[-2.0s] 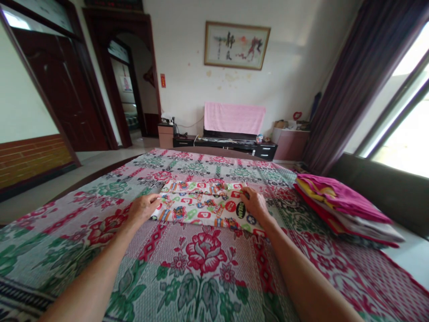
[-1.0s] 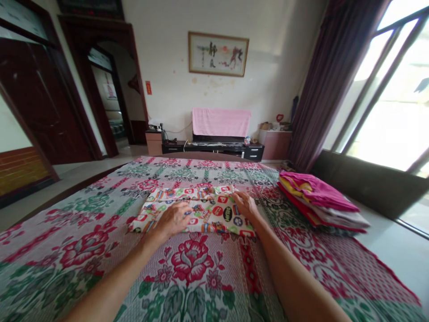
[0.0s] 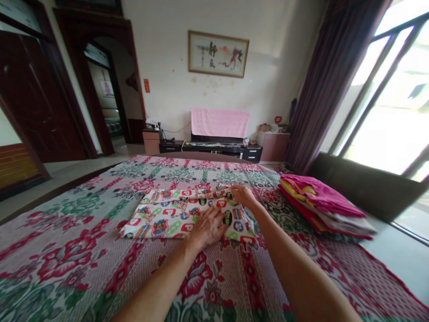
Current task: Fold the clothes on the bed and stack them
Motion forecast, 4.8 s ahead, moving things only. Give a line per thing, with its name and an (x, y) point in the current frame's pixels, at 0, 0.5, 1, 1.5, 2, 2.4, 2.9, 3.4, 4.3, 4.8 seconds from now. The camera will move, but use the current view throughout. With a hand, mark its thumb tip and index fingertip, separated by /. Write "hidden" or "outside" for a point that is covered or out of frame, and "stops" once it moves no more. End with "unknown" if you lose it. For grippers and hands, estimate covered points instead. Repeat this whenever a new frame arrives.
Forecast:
white T-shirt with colorful print: (190, 214) (190, 215) (190, 214) (191, 213) (188, 213) (189, 212) (192, 213) (187, 214) (197, 214) (200, 213)
left hand: (226, 225)/(227, 217) (226, 225)/(225, 214) (225, 225)/(225, 216) (224, 222)/(225, 216) (210, 211)/(214, 208) (213, 219)/(216, 220) (164, 207)/(162, 205) (140, 217)/(136, 218) (136, 218)/(137, 220) (139, 222)/(134, 227)
right hand: (233, 190)/(229, 192) (236, 200)/(234, 202) (223, 197)/(218, 192) (229, 182)/(225, 183) (235, 195)/(233, 201) (229, 206)/(223, 204) (228, 206)/(224, 205) (215, 205)/(210, 202) (155, 202)/(146, 201) (139, 206)/(144, 200)

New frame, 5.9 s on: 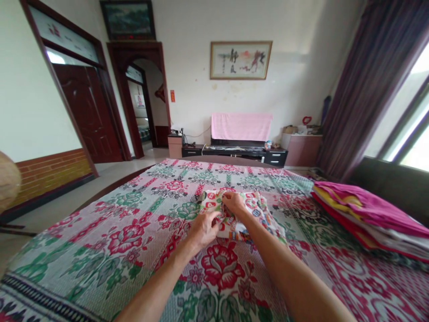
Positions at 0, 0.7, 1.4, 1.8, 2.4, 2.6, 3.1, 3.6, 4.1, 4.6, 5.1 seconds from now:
left hand: (216, 224)/(222, 214) (200, 213)/(197, 214) (202, 227)/(197, 232) (194, 220)/(192, 225) (239, 213)/(236, 214) (252, 222)/(251, 224) (258, 233)/(260, 234) (262, 229)/(261, 232) (240, 225)/(234, 212) (234, 221)/(226, 210) (227, 222)/(224, 222)
right hand: (224, 198)/(221, 199) (227, 206)/(222, 204) (199, 194)/(207, 197) (202, 194)/(202, 196) (233, 183)/(235, 187) (247, 192)/(250, 195) (253, 204)/(251, 198) (257, 205)/(256, 197) (248, 205)/(244, 202) (252, 202)/(249, 196) (245, 198)/(242, 196)

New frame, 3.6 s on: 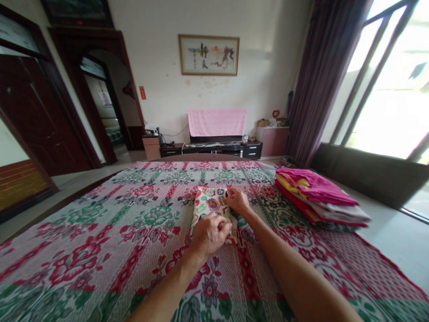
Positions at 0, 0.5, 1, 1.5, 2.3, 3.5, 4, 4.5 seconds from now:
white T-shirt with colorful print: (214, 210) (215, 216) (215, 215) (216, 216) (193, 221) (196, 218) (192, 219) (192, 220)
left hand: (227, 222)/(228, 225) (210, 222)/(205, 209) (204, 218)/(197, 209) (197, 221)/(195, 221) (166, 208)/(167, 203) (177, 225)/(178, 219) (180, 226)/(180, 213) (171, 236)/(170, 235)
right hand: (228, 198)/(227, 191) (218, 200)/(215, 198) (223, 197)/(221, 190) (217, 193)/(215, 191) (219, 204)/(220, 206) (215, 201)/(217, 207) (209, 207)/(202, 205) (223, 212)/(217, 211)

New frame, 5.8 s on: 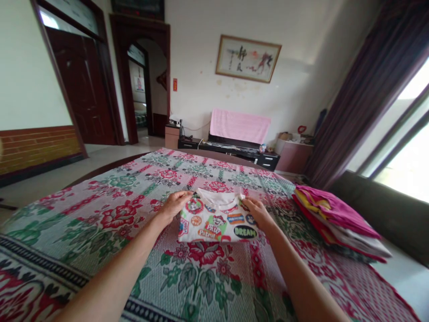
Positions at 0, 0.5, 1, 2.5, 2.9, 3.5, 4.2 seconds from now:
white T-shirt with colorful print: (217, 218) (216, 221) (215, 220) (286, 193) (344, 188) (369, 205) (349, 206)
left hand: (194, 196)/(194, 195) (193, 203)/(192, 197) (191, 204)/(185, 193) (258, 191)/(249, 186) (316, 196)/(314, 192) (365, 230)/(367, 225) (255, 218)/(259, 217)
right hand: (242, 200)/(240, 205) (237, 209)/(235, 207) (235, 206)/(235, 207) (301, 176)/(299, 171) (357, 167)/(356, 158) (348, 169)/(343, 163) (319, 193)/(310, 190)

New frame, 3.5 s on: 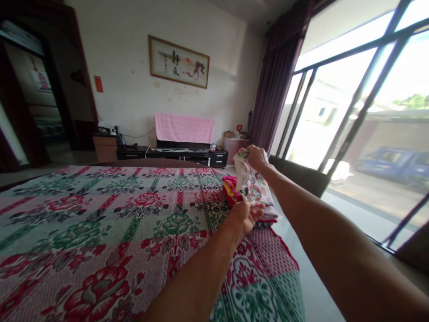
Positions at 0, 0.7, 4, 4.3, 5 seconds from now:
white T-shirt with colorful print: (252, 183) (247, 187) (245, 193) stops
left hand: (256, 204)/(256, 199) (176, 224)/(183, 220) (52, 239)/(39, 235) (54, 242)/(53, 232) (152, 228)/(154, 225)
right hand: (247, 156)/(245, 152) (234, 181)/(229, 179) (167, 229)/(171, 219) (167, 230)/(171, 219) (180, 225)/(175, 219)

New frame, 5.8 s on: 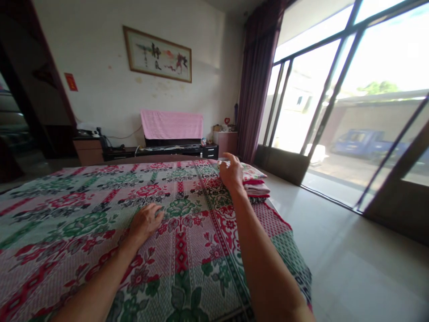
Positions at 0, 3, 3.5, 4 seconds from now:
white T-shirt with colorful print: (247, 172) (239, 175) (240, 176) (229, 178)
stack of folded clothes: (252, 186) (245, 191) (246, 192) (236, 191)
left hand: (162, 211)/(164, 210) (239, 187)/(238, 195) (238, 187)/(238, 196) (224, 192)/(221, 191)
right hand: (224, 164)/(222, 156) (250, 177)/(256, 172) (251, 183)/(257, 190) (240, 178)/(246, 182)

